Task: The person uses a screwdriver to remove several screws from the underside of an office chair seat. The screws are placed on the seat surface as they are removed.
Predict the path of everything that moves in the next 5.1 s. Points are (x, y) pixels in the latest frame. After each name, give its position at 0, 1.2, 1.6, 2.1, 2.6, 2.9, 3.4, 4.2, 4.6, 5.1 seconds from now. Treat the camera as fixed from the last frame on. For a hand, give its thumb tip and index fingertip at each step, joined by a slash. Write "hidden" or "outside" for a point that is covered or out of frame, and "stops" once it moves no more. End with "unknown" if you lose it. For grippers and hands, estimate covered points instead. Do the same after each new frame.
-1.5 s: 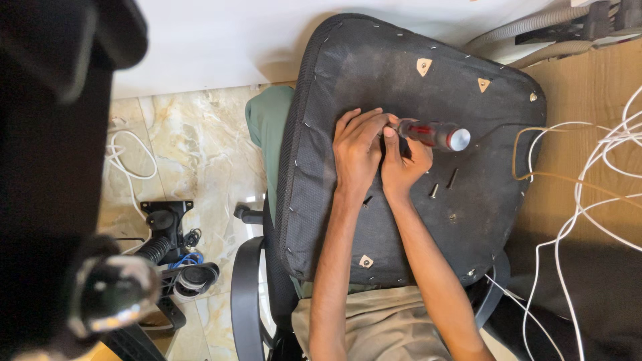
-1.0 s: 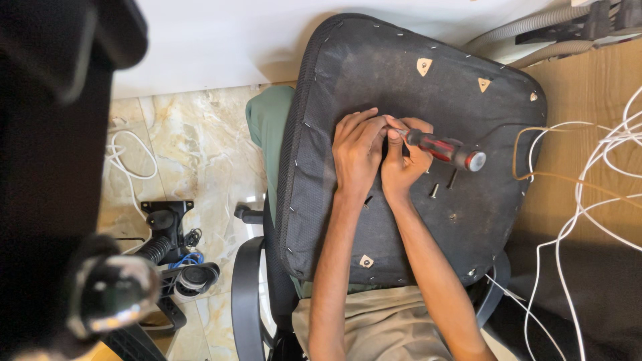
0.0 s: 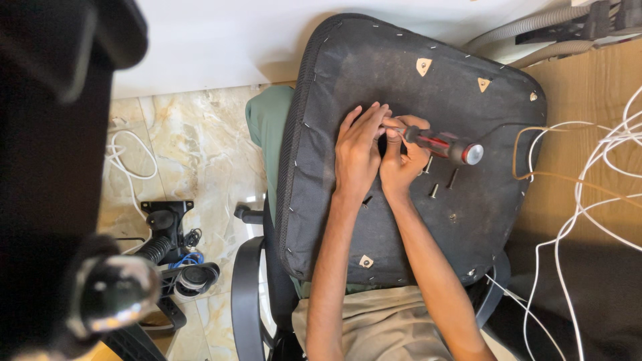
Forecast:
red and black screwdriver: (439, 144) (445, 142) (417, 151) (395, 153) (402, 149) (415, 153) (419, 157) (405, 163) (432, 162) (404, 158)
left hand: (376, 129)/(384, 107) (366, 126)/(378, 105) (386, 137)/(400, 119) (373, 131)/(385, 126) (380, 131)/(389, 121) (384, 135)/(397, 122) (385, 134)/(394, 122) (382, 137)/(389, 129) (392, 141)/(403, 128) (378, 135)/(386, 132)
right hand: (388, 125)/(386, 119) (389, 124)/(387, 122) (386, 132)/(387, 128) (381, 133)/(381, 123) (383, 130)/(383, 121) (386, 132)/(387, 125) (382, 129)/(388, 125) (380, 138)/(380, 130) (386, 131)/(385, 127) (380, 135)/(380, 126)

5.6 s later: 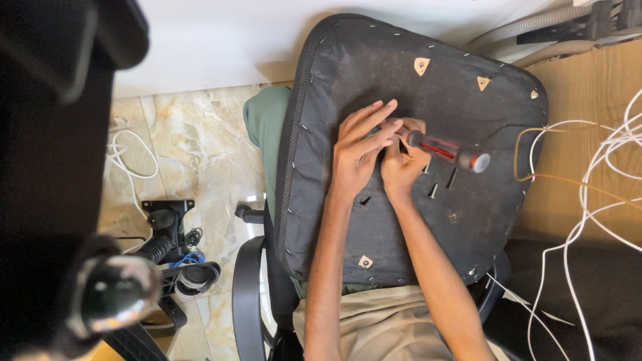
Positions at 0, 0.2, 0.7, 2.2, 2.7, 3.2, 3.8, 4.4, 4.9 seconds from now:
red and black screwdriver: (442, 149) (433, 150) (390, 152) (420, 163) (408, 158) (416, 166) (410, 163) (408, 163) (416, 163)
left hand: (389, 140)/(400, 122) (389, 140)/(401, 119) (374, 132)/(384, 123) (390, 140)/(402, 126) (378, 138)/(393, 128) (390, 140)/(392, 129) (384, 138)/(394, 130) (385, 137)/(387, 128) (388, 140)/(396, 132)
right hand: (390, 131)/(385, 125) (387, 130)/(382, 124) (378, 135)/(381, 125) stops

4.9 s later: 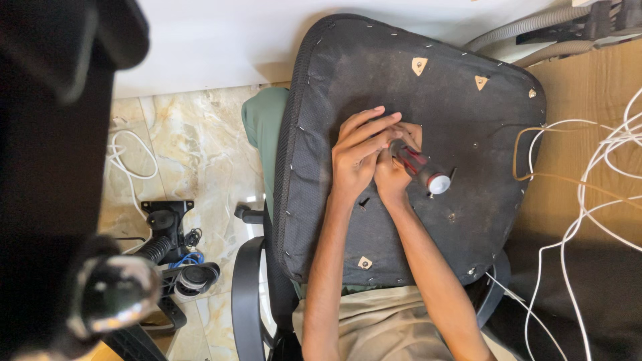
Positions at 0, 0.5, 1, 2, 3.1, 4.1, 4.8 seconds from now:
red and black screwdriver: (416, 163) (405, 167) (434, 153) (409, 154) (422, 141) (427, 152) (405, 152)
left hand: (388, 140)/(396, 132) (383, 137)/(387, 128) (386, 141)/(402, 125) (387, 132)/(386, 123) (385, 130)/(393, 123) (389, 136)/(402, 126) (373, 128)/(375, 118)
right hand: (382, 135)/(384, 132) (374, 136)/(380, 131) (383, 129)/(382, 127) (381, 131)/(385, 123) (381, 130)/(388, 121) (387, 130)/(389, 131) (377, 127)/(380, 110)

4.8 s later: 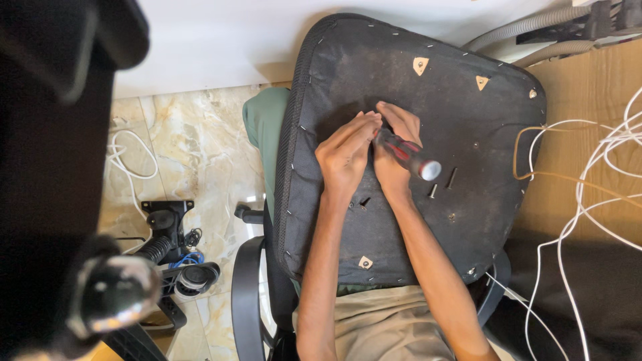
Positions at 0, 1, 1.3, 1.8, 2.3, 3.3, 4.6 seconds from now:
red and black screwdriver: (404, 152) (351, 102) (377, 114) (382, 181) (369, 229) (374, 257) (388, 247)
short black screw: hidden (375, 146) (387, 155) (401, 157) stops
left hand: (372, 128)/(374, 119) (368, 132)/(367, 123) (384, 143)/(385, 135) (372, 189)/(371, 189) (352, 216)/(361, 207) (359, 221)/(366, 216) (358, 219)/(365, 211)
right hand: (377, 128)/(380, 110) (378, 149)/(378, 140) (394, 150)/(395, 141) (385, 188)/(386, 178) (360, 216)/(362, 202) (361, 213)/(358, 203) (395, 246)/(389, 221)

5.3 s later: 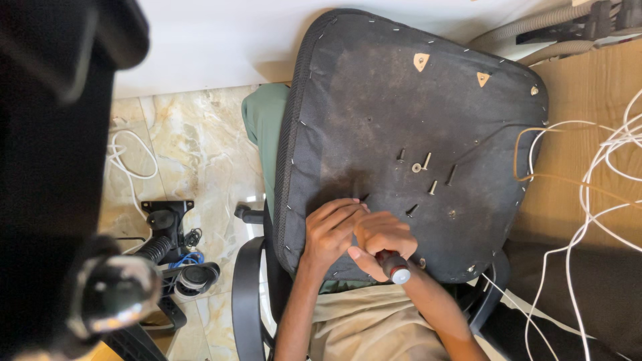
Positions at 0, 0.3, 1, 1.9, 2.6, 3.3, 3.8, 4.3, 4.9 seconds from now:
red and black screwdriver: (387, 260) (392, 241) (384, 236) (381, 245) (398, 227) (396, 241) (375, 243) (388, 237) (381, 243)
left hand: (360, 221)/(363, 212) (357, 218)/(359, 208) (356, 208)/(356, 202) (355, 209)/(357, 203) (348, 213)/(357, 200) (344, 217)/(361, 199) (339, 212)/(355, 199) (343, 215)/(357, 200) (344, 214)/(358, 205)
right hand: (352, 247)/(373, 253) (350, 242)/(370, 239) (352, 219)/(362, 207) (350, 221)/(356, 210) (363, 208)/(364, 209) (356, 223)/(362, 213) (353, 220)/(352, 208) (354, 222)/(358, 212) (354, 221)/(350, 206)

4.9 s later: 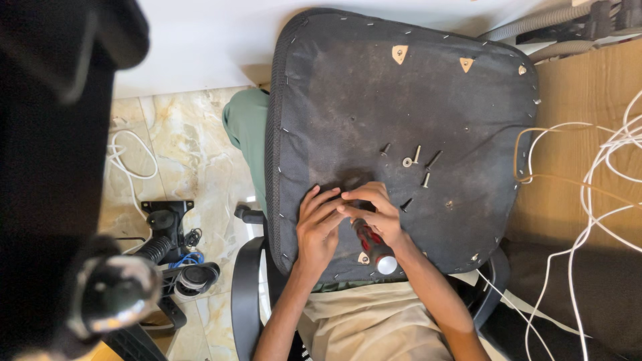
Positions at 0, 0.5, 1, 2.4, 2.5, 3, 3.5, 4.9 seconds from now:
red and black screwdriver: (372, 244) (367, 254) (389, 244) (378, 255) (366, 257) (393, 237) (389, 248) (395, 244)
right hand: (344, 221)/(340, 206) (347, 217)/(354, 213) (351, 220)/(355, 213) (346, 226)/(355, 214) (345, 221)/(354, 218) (358, 213)/(359, 209) (349, 222)/(357, 214) (357, 219)/(357, 213)

